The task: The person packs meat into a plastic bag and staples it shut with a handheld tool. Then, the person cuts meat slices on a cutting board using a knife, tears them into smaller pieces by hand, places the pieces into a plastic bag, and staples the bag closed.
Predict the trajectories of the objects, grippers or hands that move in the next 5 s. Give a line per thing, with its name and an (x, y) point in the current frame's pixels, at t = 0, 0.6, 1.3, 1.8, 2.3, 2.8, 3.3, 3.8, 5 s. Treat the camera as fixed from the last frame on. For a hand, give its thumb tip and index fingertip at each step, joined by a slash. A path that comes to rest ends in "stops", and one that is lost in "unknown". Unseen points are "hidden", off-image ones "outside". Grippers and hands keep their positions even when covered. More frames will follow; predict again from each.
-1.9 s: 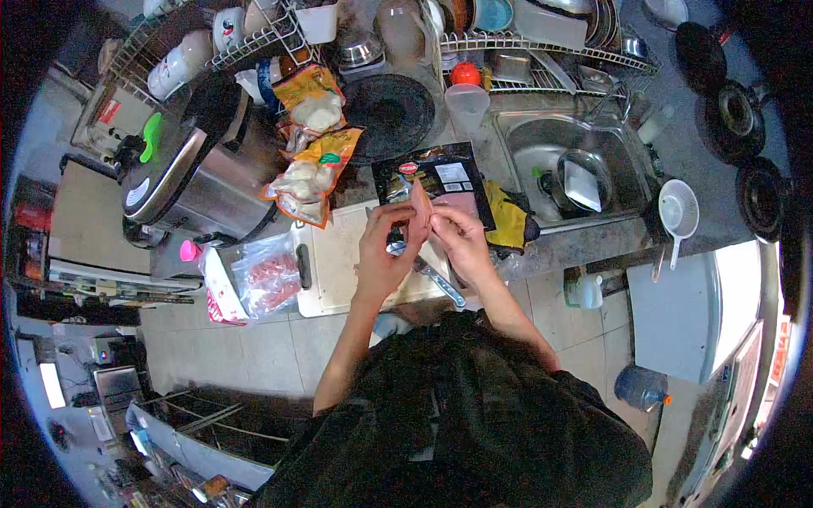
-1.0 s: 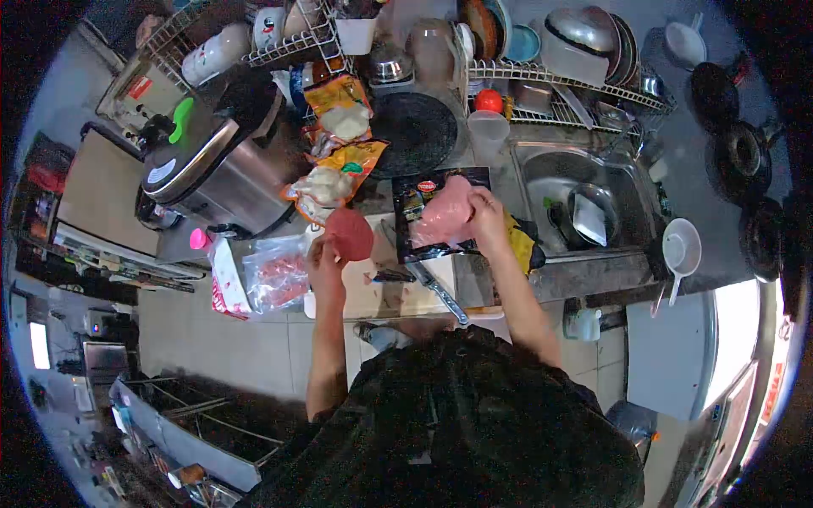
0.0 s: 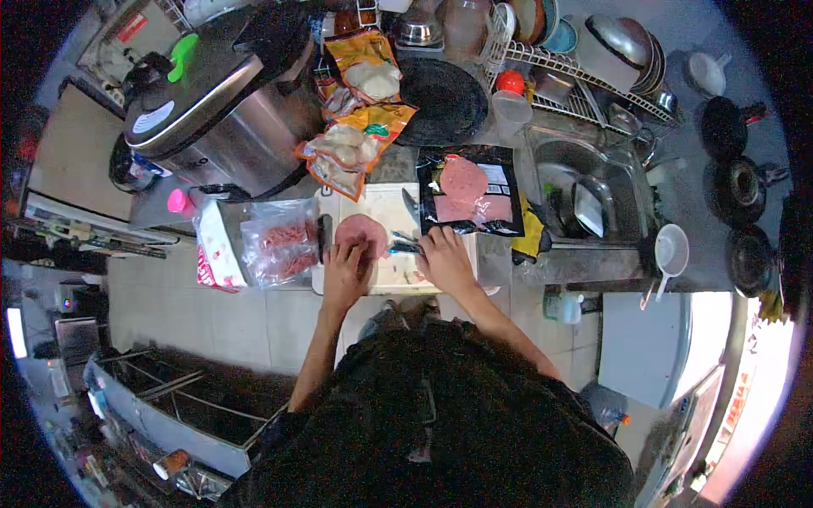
kitchen knife with black handle: (422, 218) (422, 218) (422, 218) (422, 218) (436, 242) (430, 254) (423, 261) (414, 261) (444, 269)
small blue stapler: (406, 244) (429, 187) (449, 128) stops
round pink meat slice: (361, 236) (359, 237) (360, 238) (364, 240) (364, 240) (362, 241) (353, 230) (353, 230) (386, 245)
round pink meat slice: (361, 237) (351, 238) (354, 238) (363, 240) (364, 241) (363, 242) (352, 231) (351, 230) (341, 225)
left hand: (371, 263)/(364, 246) (364, 263)/(358, 250) (365, 256)/(361, 235) (357, 237)/(356, 215) (347, 228)/(353, 216) (343, 231)/(346, 222) (335, 226)/(339, 215) (333, 222)/(336, 208) (367, 229)/(370, 226)
right hand: (421, 257)/(427, 244) (449, 196)/(448, 205) (429, 220)/(431, 213) (454, 275)/(455, 267) (466, 276)/(475, 263) (446, 296)/(456, 284) (440, 304)/(449, 294) (431, 303)/(439, 295) (451, 323)/(462, 318)

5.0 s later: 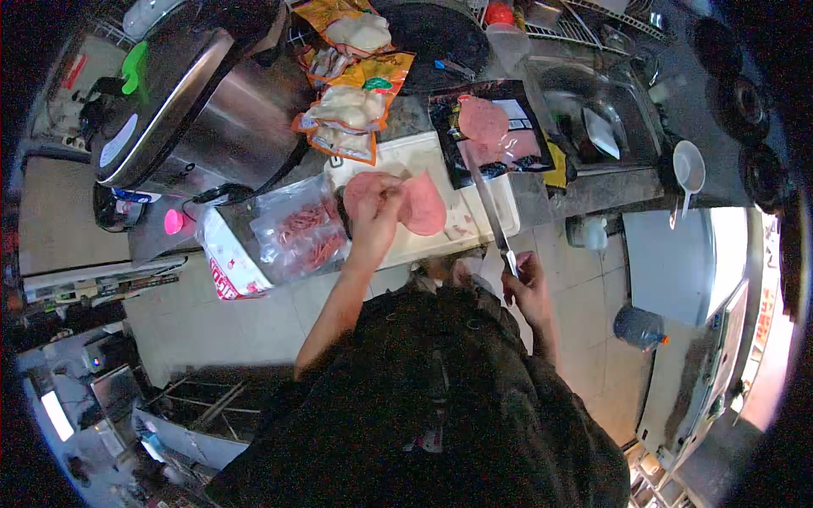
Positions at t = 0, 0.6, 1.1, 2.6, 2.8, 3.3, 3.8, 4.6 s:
kitchen knife with black handle: (493, 218) (516, 214) (495, 218) (466, 222) (468, 210) (455, 208) (439, 238) (421, 244)
round pink meat slice: (420, 204) (462, 204) stops
round pink meat slice: (367, 194) (366, 197) (375, 200) (412, 221) (409, 219) (396, 223) stops
left hand: (398, 192)/(399, 188) (395, 190)/(380, 166) (386, 197)/(375, 173) (407, 217)/(400, 199) (405, 211)/(395, 201) (383, 224)/(367, 217) (388, 237)/(387, 222) (389, 239)/(388, 222)
right hand: (504, 273)/(516, 266) (524, 261)/(517, 254) (503, 260)/(495, 261) (482, 263)/(475, 269) (485, 254)/(479, 262) (473, 249)/(469, 250) (442, 278)/(444, 287) (423, 282)/(427, 291)

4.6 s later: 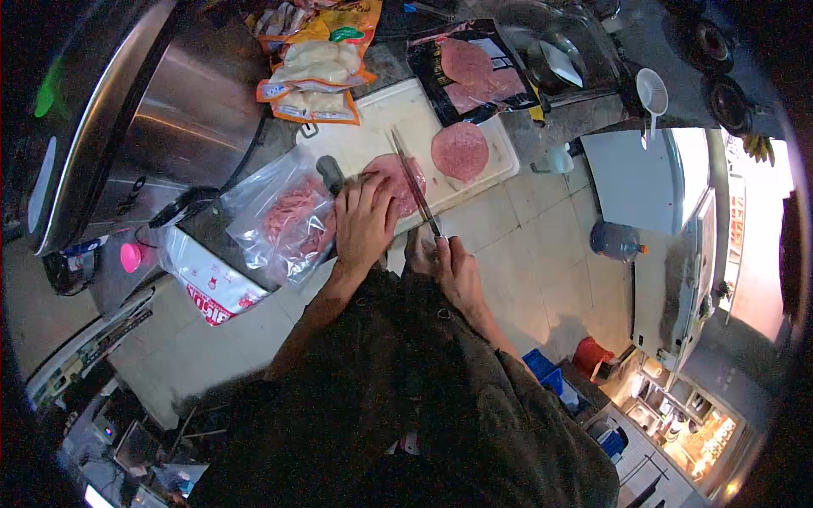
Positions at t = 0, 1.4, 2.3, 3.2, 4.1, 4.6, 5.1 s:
kitchen knife with black handle: (422, 202) (439, 242) (413, 220) (417, 225) (407, 206) (421, 224) (412, 214)
left hand: (395, 204)/(390, 186) (391, 206)/(387, 186) (387, 218)/(385, 196) (387, 217)/(383, 192) (388, 218)/(387, 194) (389, 218)/(389, 195) (387, 222)/(386, 206)
right hand: (441, 242)/(444, 250) (453, 283)/(458, 293) (428, 257)/(430, 262) (428, 261)/(434, 268) (422, 241)/(430, 252) (441, 267)/(446, 278) (432, 253)/(434, 268)

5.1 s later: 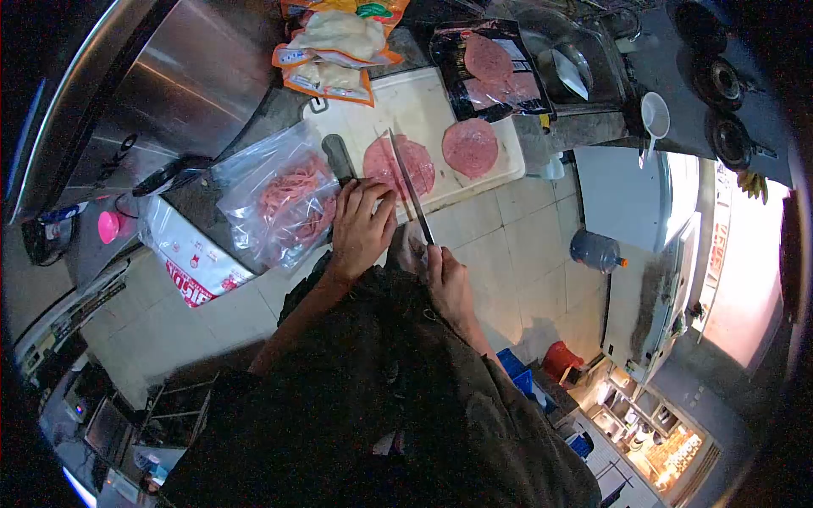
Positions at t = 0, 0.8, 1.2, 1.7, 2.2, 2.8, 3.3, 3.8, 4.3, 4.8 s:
kitchen knife with black handle: (417, 206) (395, 182) (406, 209) (408, 212) (410, 216) (428, 181) (430, 164) (423, 168) (419, 181) (422, 169)
round pink meat slice: (399, 168) (402, 156) (404, 166) (405, 167) (404, 167) (402, 169) (410, 173) stops
left hand: (391, 211)/(393, 195) (391, 212)/(389, 195) (388, 208)/(385, 173) (389, 212)/(386, 173) (389, 210)/(386, 172) (389, 204)/(379, 167) (388, 190)/(381, 163) (383, 176)/(377, 169) (364, 173)/(354, 169) (370, 184)/(357, 176)
right hand: (434, 248)/(433, 263) (409, 220)/(412, 228) (420, 250)/(422, 255) (420, 251)/(424, 258) (424, 253)/(426, 266) (449, 218)/(447, 241) (463, 192)/(458, 195) (463, 195)/(455, 184) (458, 200)/(453, 198) (463, 194)/(458, 191)

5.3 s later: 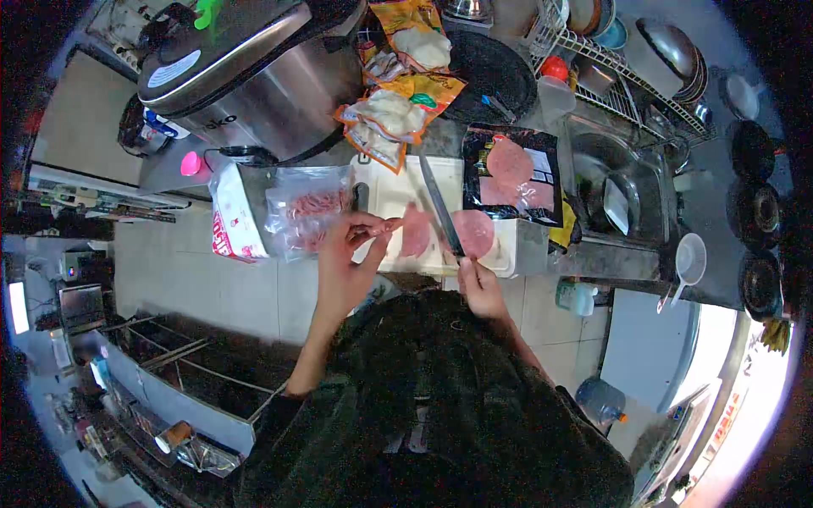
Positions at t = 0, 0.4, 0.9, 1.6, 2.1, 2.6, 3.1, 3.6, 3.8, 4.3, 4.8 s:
kitchen knife with black handle: (448, 226) (437, 228) (440, 228) (452, 228) (457, 229) (458, 228) (465, 229) (457, 236) (451, 238) (437, 243) (428, 239)
round pink meat slice: (408, 230) (402, 226) (404, 226) (410, 227) (413, 230) (417, 233) (426, 224) (412, 218) stops
left hand: (386, 235)/(378, 222) (384, 208)/(377, 204) (387, 208)/(378, 192) (401, 219)/(399, 207) (407, 226)/(406, 206) (410, 232)/(403, 220) (433, 238)/(413, 222) (414, 227)/(412, 205) (397, 229)/(391, 203) (407, 234)/(402, 215) (406, 230)/(403, 221)
right hand: (461, 262)/(456, 271) (453, 264)/(451, 274) (456, 267)/(453, 274) (469, 268)/(463, 281) (474, 268)/(467, 277) (475, 266)/(469, 272) (479, 268)/(473, 276) (474, 272)/(470, 287) (469, 275)/(464, 286) (448, 277)/(448, 281) (431, 270)/(436, 277)

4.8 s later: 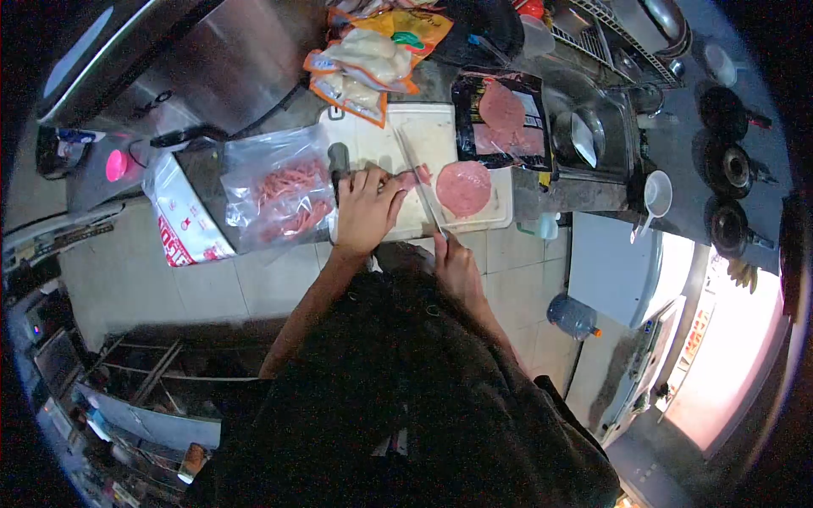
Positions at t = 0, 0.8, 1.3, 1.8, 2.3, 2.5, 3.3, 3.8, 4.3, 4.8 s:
kitchen knife with black handle: (427, 199) (414, 199) (421, 211) (412, 210) (405, 206) (416, 228) (393, 213) (400, 228) (479, 207) (508, 194)
round pink meat slice: (406, 179) (404, 180) (402, 182) (401, 182) (403, 180) (405, 180) (400, 183) (400, 182) (405, 183) (366, 198)
left hand: (403, 194)/(397, 184) (394, 203)/(393, 190) (391, 205)/(384, 191) (387, 208)/(384, 195) (386, 207)/(384, 197) (386, 206)/(383, 197) (376, 216)/(373, 206) (376, 206)/(370, 200) (419, 200)/(407, 167) (444, 194)/(441, 173)
right hand: (439, 236)/(440, 239) (429, 233)/(431, 247) (434, 249)/(436, 262) (430, 248)/(434, 260) (419, 242)/(425, 255) (427, 258)/(434, 272) (410, 244)/(415, 260) (419, 258)/(423, 276) (492, 239)/(483, 270) (525, 220)/(515, 246)

